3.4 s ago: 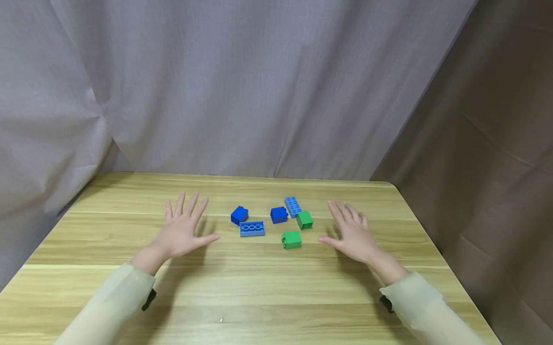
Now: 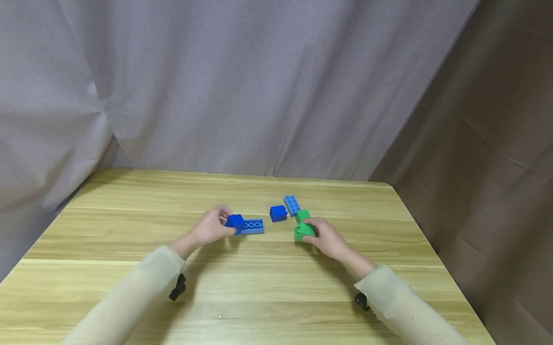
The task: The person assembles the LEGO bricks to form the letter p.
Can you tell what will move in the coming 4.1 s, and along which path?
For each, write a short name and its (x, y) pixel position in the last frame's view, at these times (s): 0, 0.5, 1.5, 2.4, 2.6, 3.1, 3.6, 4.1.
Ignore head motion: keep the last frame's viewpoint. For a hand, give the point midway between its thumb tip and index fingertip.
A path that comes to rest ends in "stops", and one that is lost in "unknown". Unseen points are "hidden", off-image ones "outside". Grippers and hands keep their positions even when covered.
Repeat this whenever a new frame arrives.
dark blue square brick: (235, 223) (256, 237) (266, 251) (266, 251) (265, 251) (265, 252) (265, 254) (266, 256)
green square brick: (304, 232) (306, 232) (306, 233) (292, 231) (286, 231) (274, 234) (270, 238) (266, 241)
left hand: (244, 224) (264, 236) (273, 251) stops
right hand: (312, 228) (313, 228) (314, 230) (301, 230) (295, 231) (283, 233) (279, 238) (275, 241)

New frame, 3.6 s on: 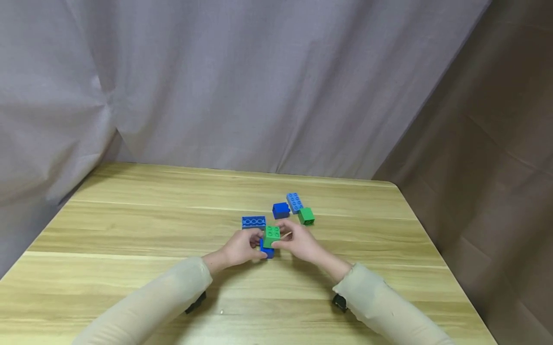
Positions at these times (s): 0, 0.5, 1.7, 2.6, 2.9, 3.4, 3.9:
green square brick: (272, 236) (269, 238) (269, 240) (267, 239) (268, 240) (268, 239) (262, 241)
right hand: (281, 235) (278, 238) (273, 237) (276, 238) (277, 238) (277, 240) (278, 224)

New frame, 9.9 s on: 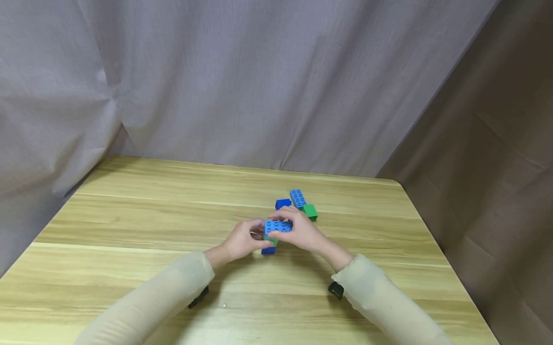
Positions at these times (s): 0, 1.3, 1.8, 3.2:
right hand: (277, 225) (286, 229) (287, 229) (321, 204)

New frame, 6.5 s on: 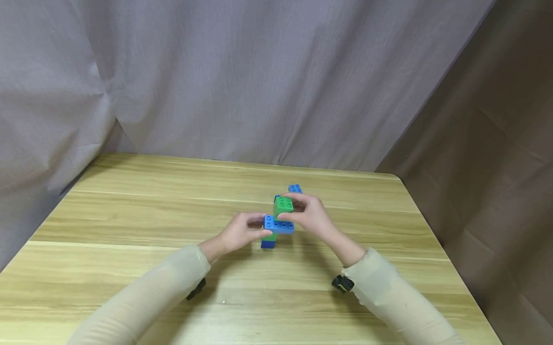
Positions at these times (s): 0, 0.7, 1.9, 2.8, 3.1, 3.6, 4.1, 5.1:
green square brick: (283, 207) (274, 213) stops
right hand: (289, 205) (279, 211) (279, 211) (280, 212) (280, 212) (283, 213) (285, 214) (297, 196)

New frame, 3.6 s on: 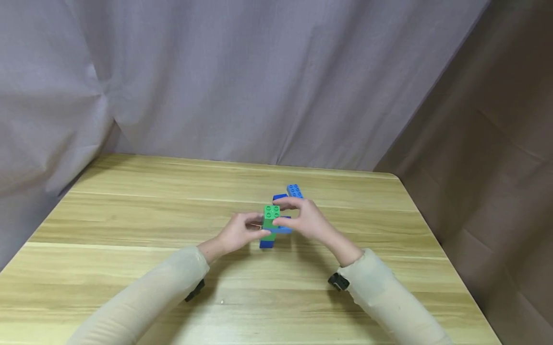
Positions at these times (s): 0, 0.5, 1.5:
right hand: (281, 212) (283, 214) (296, 196)

